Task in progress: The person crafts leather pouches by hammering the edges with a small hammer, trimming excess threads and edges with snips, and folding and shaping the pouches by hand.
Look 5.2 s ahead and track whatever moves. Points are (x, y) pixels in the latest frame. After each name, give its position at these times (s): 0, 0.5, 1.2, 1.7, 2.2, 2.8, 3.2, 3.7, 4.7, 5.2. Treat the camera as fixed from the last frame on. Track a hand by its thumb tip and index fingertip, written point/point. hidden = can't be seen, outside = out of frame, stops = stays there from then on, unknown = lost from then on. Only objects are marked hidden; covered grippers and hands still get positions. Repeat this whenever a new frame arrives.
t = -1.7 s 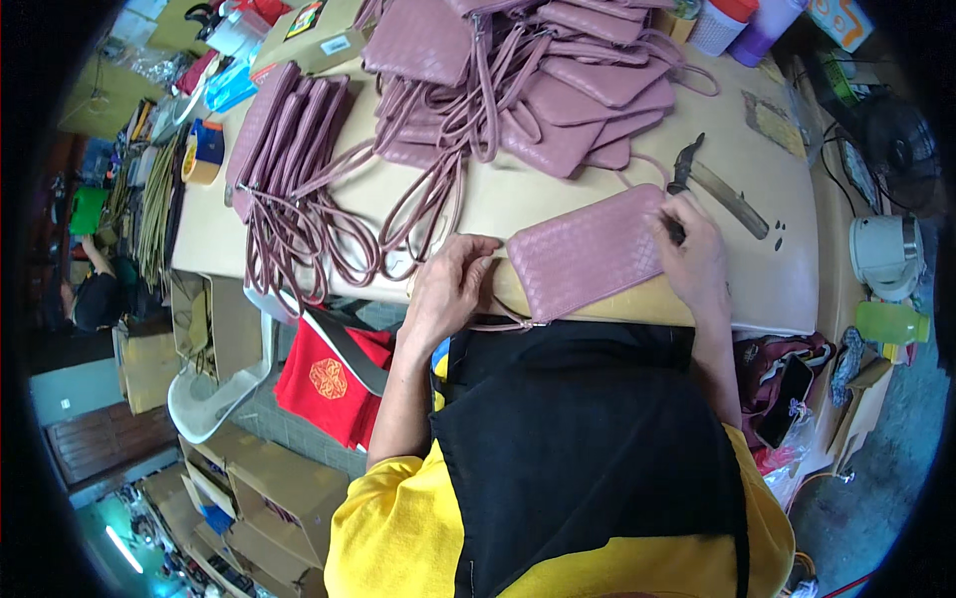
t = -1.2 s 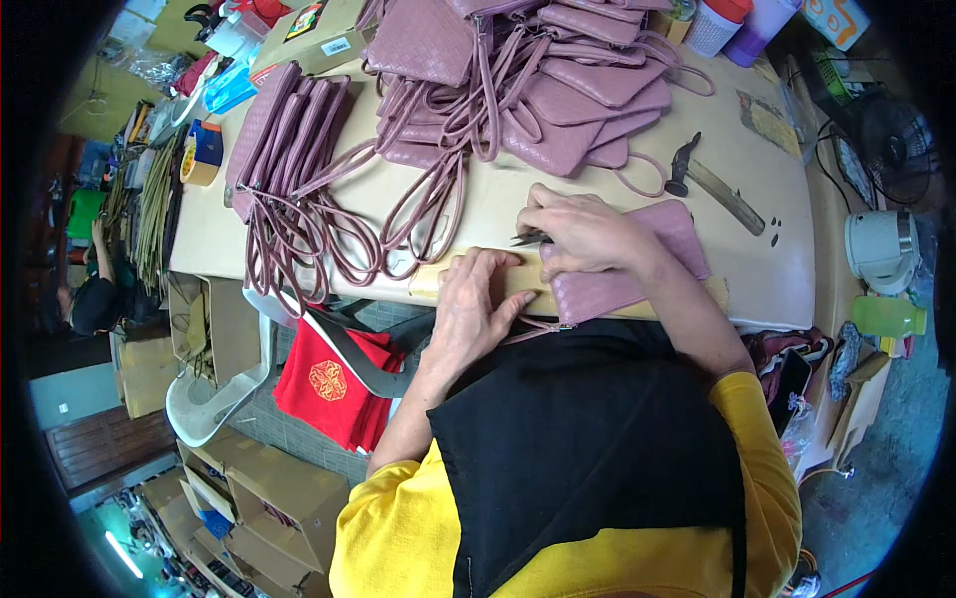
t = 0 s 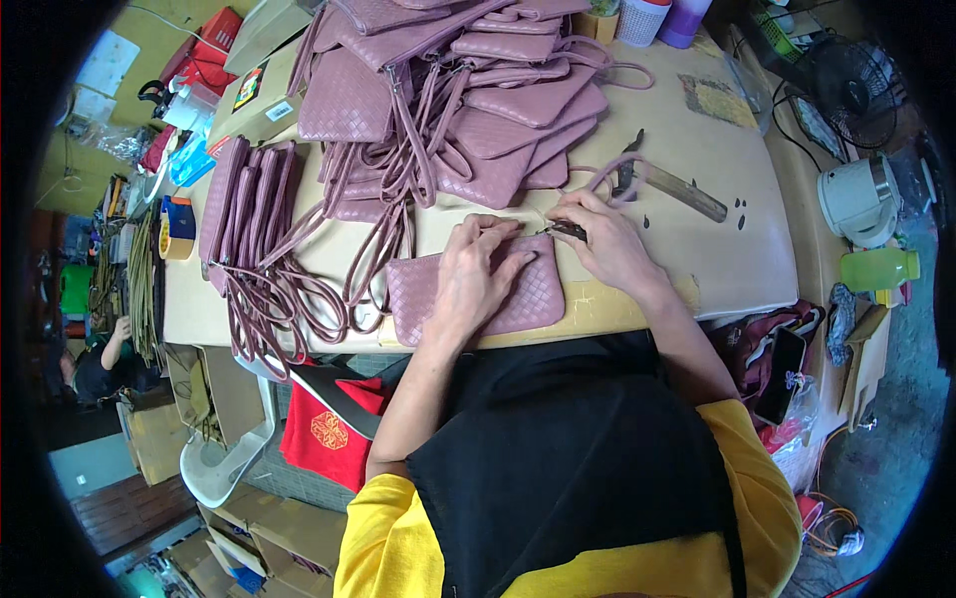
pink leather zip pouch with wrist strap: (478, 290) (492, 285) (496, 306) (511, 302) (510, 292) (492, 286) (490, 292) (507, 297) (513, 299) (505, 299)
black thread snips: (566, 229) (605, 213) (580, 233) (598, 221) (598, 145) (637, 205) (650, 228) (570, 214) (552, 193) (559, 193)
left hand: (524, 258)/(513, 226) (510, 225)/(507, 232) (521, 271)/(505, 261) (529, 272)/(520, 244) (508, 211)/(532, 203) (498, 202)/(502, 208) (487, 202)/(491, 217) (533, 231)/(515, 196) (531, 244)/(506, 213) (519, 236)/(509, 237)
right hand: (570, 230)/(559, 214) (587, 213)/(588, 193) (570, 236)/(564, 216) (558, 239)/(550, 206) (541, 180)/(531, 161) (565, 285)/(546, 282) (605, 245)/(593, 243) (536, 231)/(532, 210) (523, 195)/(527, 208) (528, 194)/(535, 210)

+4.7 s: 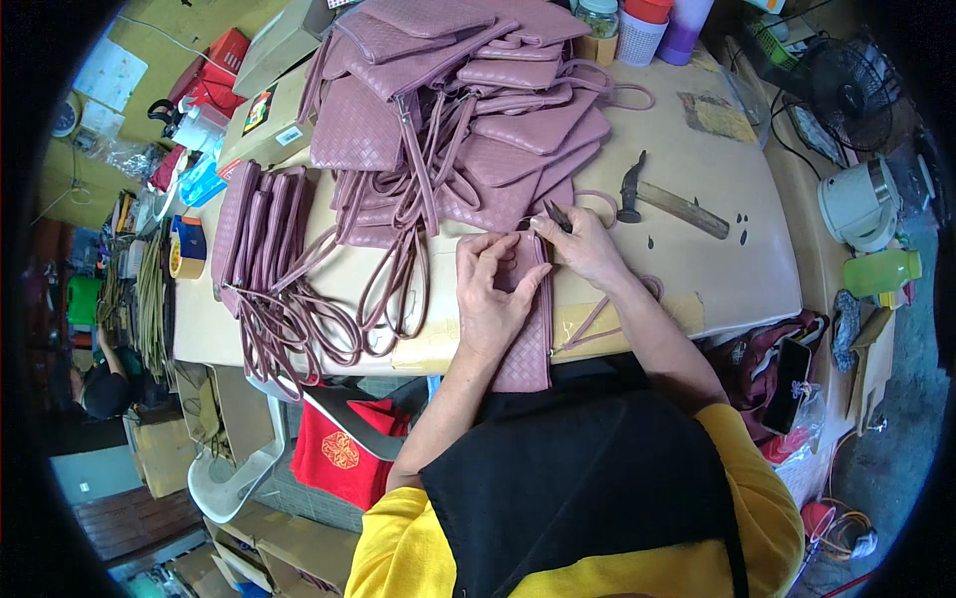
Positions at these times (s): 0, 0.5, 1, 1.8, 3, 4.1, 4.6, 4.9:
pink leather zip pouch with wrist strap: (523, 321) (515, 322) (514, 322) (516, 324) (514, 306) (518, 275) (521, 277) (517, 283)
black thread snips: (559, 217) (566, 217) (567, 215) (558, 258) (571, 235) (557, 248) (567, 241) (561, 251)
left hand: (540, 268)/(515, 238) (528, 260)/(518, 262) (525, 261)/(519, 259) (530, 264)/(524, 261) (509, 277)/(479, 216) (466, 238)/(461, 239) (483, 263)/(451, 232) (465, 250)/(452, 248)
right hand: (531, 220)/(535, 232) (536, 219)/(543, 234) (540, 217)/(545, 229) (558, 269)/(557, 249) (519, 243)/(521, 224) (557, 248)/(551, 225) (550, 249)/(546, 217) (549, 253)/(546, 221)

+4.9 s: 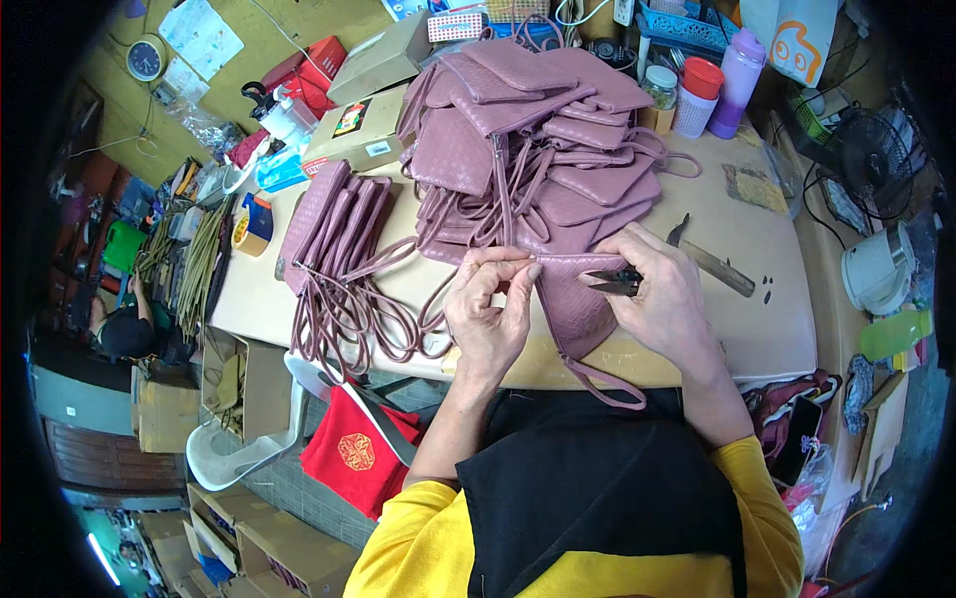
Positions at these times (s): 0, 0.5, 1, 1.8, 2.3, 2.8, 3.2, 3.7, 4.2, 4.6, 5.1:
pink leather zip pouch with wrist strap: (575, 303) (567, 304) (568, 309) (590, 297) (589, 283) (574, 321) (573, 319) (574, 352) (576, 353) (579, 350) (567, 347)
black thread snips: (614, 281) (581, 265) (571, 274) (612, 270) (634, 271) (600, 264) (611, 273) (621, 276) (604, 277) (604, 278) (593, 277)
left hand: (535, 270)/(525, 267) (520, 263)/(530, 264) (527, 268)/(534, 268) (546, 285)/(549, 286) (563, 305)/(527, 230) (582, 304)/(560, 233) (535, 285)/(554, 254) (545, 316)/(564, 303) (566, 302)/(566, 288) (562, 294)/(556, 286) (549, 285)/(553, 297)
right hand: (604, 283)/(605, 254) (577, 286)/(582, 238) (576, 290)/(571, 256) (570, 282)/(591, 227) (583, 277)/(605, 218) (573, 271)/(572, 228) (613, 276)/(586, 249) (594, 296)/(587, 294) (579, 294)/(577, 295) (577, 294)/(575, 293) (574, 289)/(578, 275)

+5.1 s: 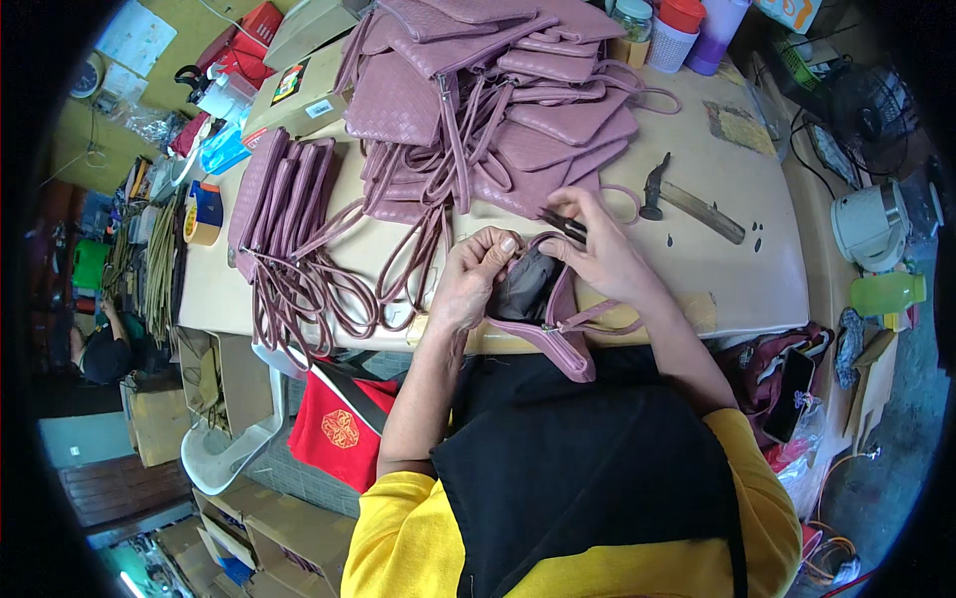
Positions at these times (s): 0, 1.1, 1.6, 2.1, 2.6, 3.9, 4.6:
pink leather zip pouch with wrist strap: (541, 306) (564, 311) (565, 312) (557, 300) (567, 304) (566, 316) (560, 315)
black thread snips: (565, 226) (563, 250) (568, 252) (589, 228) (584, 230) (572, 244) (571, 246)
left hand: (515, 238)/(520, 251) (530, 238)/(523, 243) (534, 240)/(528, 242) (468, 209)/(464, 211) (540, 238)/(534, 235) (545, 255)/(533, 253) (542, 253)/(530, 252)
right hand: (543, 242)/(547, 225) (565, 264)/(580, 244) (567, 264)/(576, 240) (565, 240)/(571, 228) (564, 238)/(573, 228) (565, 255)/(581, 232) (563, 257)/(576, 235)

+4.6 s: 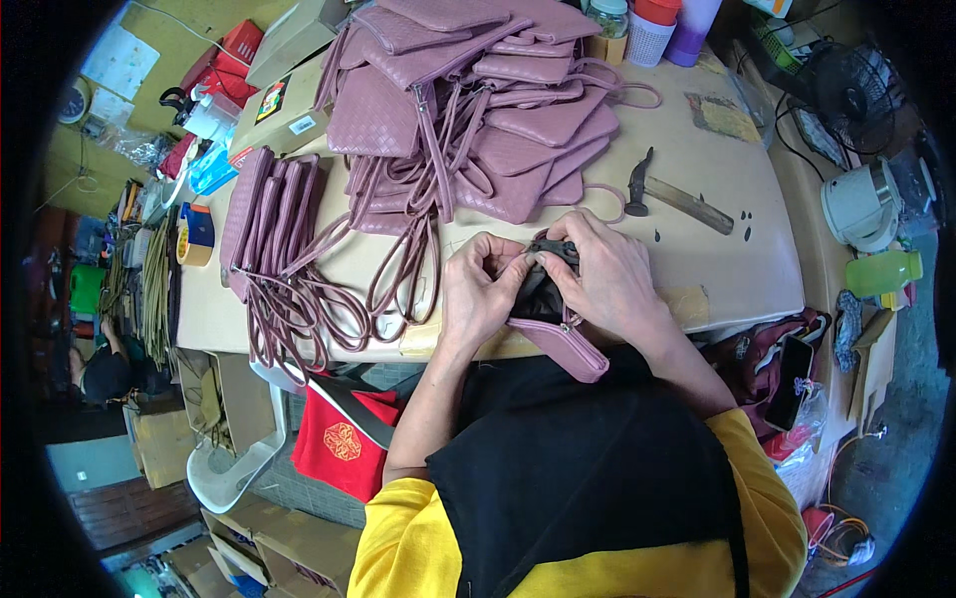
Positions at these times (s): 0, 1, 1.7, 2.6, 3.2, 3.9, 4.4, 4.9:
black thread snips: (557, 248) (566, 244) (559, 247) (531, 255) (536, 256) (603, 195) (574, 232) (561, 258)
left hand: (529, 256)/(517, 256) (529, 265)/(520, 257) (529, 263)/(521, 260) (508, 262)/(519, 260) (502, 263)/(520, 261) (515, 267)/(514, 225) (533, 275)/(528, 266) (531, 276)/(528, 267)
right hand: (550, 260)/(561, 236) (555, 254)/(563, 231) (552, 260)/(559, 236) (543, 260)/(532, 241) (540, 264)/(532, 245) (563, 201)/(564, 207) (554, 249)/(565, 223) (555, 271)/(565, 246)

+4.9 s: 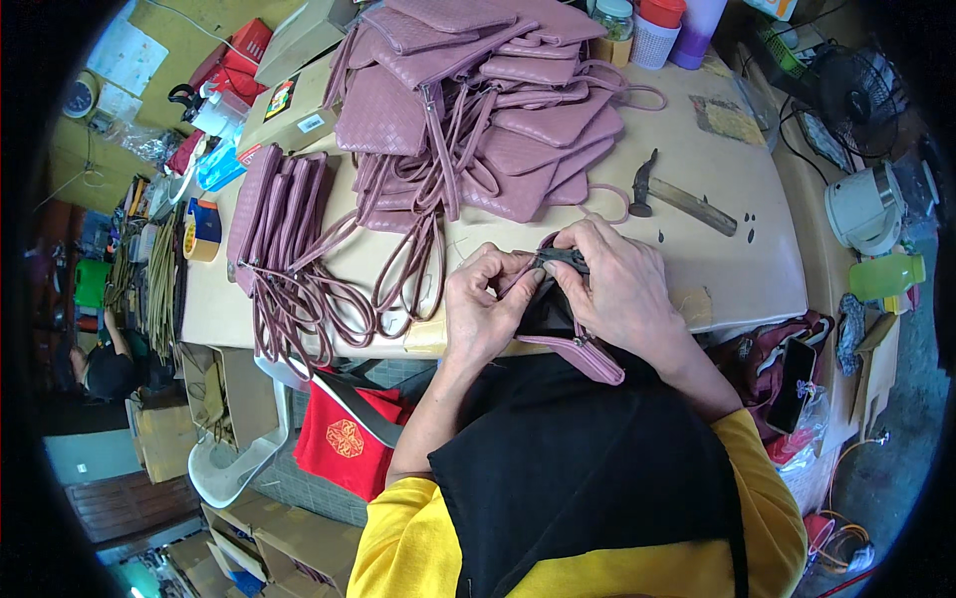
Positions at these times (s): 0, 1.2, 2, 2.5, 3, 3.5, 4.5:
pink leather zip pouch with wrist strap: (565, 321) (558, 309) (555, 302) (553, 319) (556, 309) (554, 316) (559, 320)
black thread snips: (565, 257) hidden (588, 266) (521, 267) (527, 196) (529, 238) (535, 271)
left hand: (535, 275)/(531, 266) (526, 262)/(530, 260) (513, 298)/(502, 281) (511, 296)/(489, 251) (522, 292)/(501, 256) (511, 282)/(508, 275) (508, 287)/(503, 291)
right hand: (559, 270)/(568, 245) (571, 239)/(574, 214) (577, 276)/(569, 256) (524, 282)/(511, 264) (497, 226)/(512, 216) (520, 256)/(512, 236) (530, 280)/(532, 262)

